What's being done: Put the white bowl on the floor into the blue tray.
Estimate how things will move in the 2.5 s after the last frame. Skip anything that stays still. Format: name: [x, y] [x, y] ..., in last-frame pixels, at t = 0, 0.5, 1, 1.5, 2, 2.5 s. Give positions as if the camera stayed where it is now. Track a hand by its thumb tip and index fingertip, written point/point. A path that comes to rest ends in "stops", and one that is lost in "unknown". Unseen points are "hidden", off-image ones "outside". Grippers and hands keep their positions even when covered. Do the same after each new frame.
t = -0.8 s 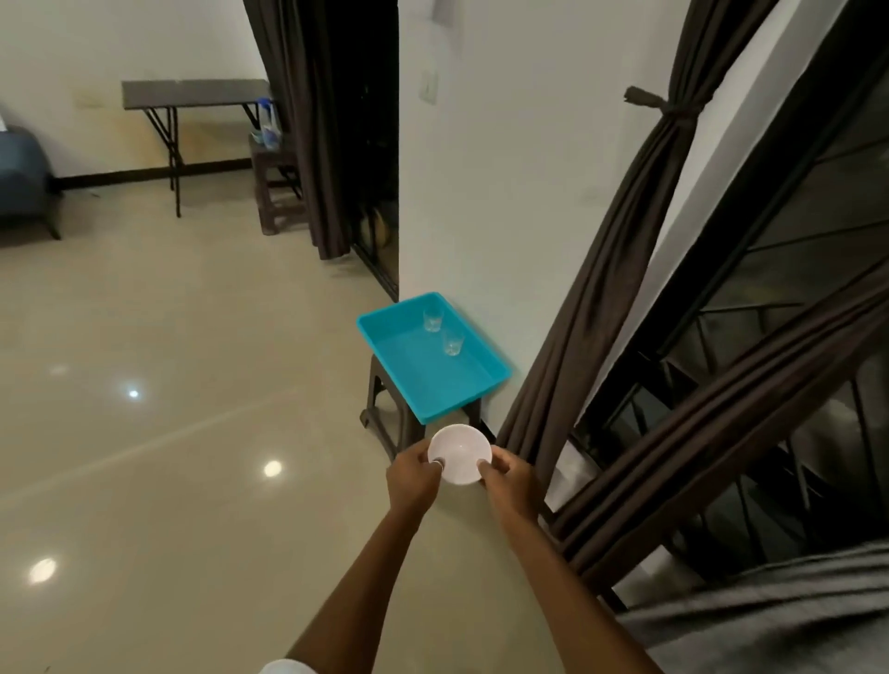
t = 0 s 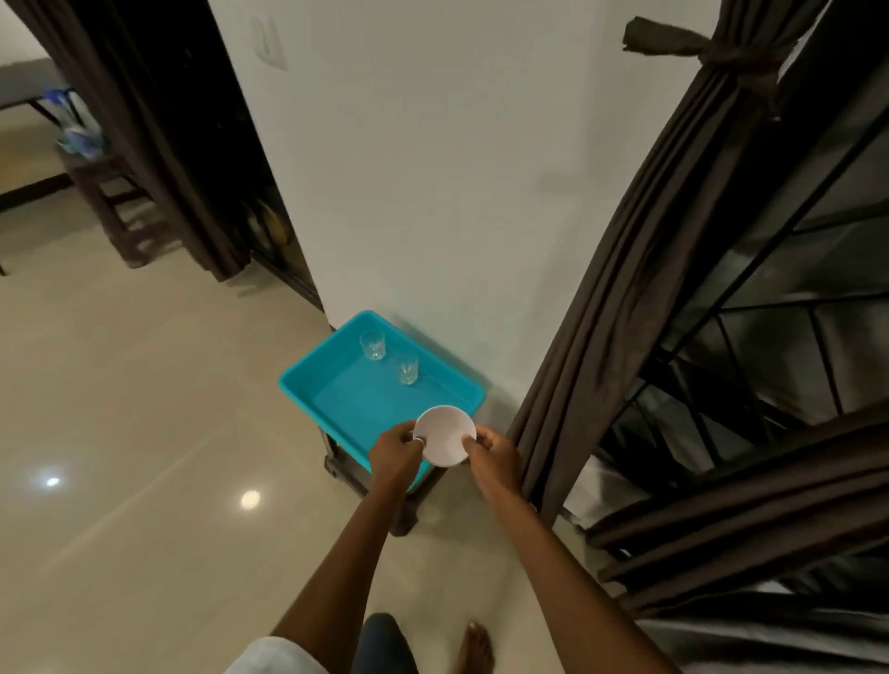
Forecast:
small white bowl: [444, 435] [413, 388] [408, 397] [405, 419] [433, 398] [437, 394]
left hand: [421, 439]/[418, 426] [390, 385]/[400, 381] [383, 390]/[395, 392] [379, 413]/[393, 413] [410, 393]/[420, 392] [419, 400]/[421, 391]
right hand: [464, 436]/[467, 430] [425, 393]/[423, 400] [420, 403]/[418, 408] [413, 425]/[414, 426] [440, 406]/[441, 407] [439, 399]/[447, 403]

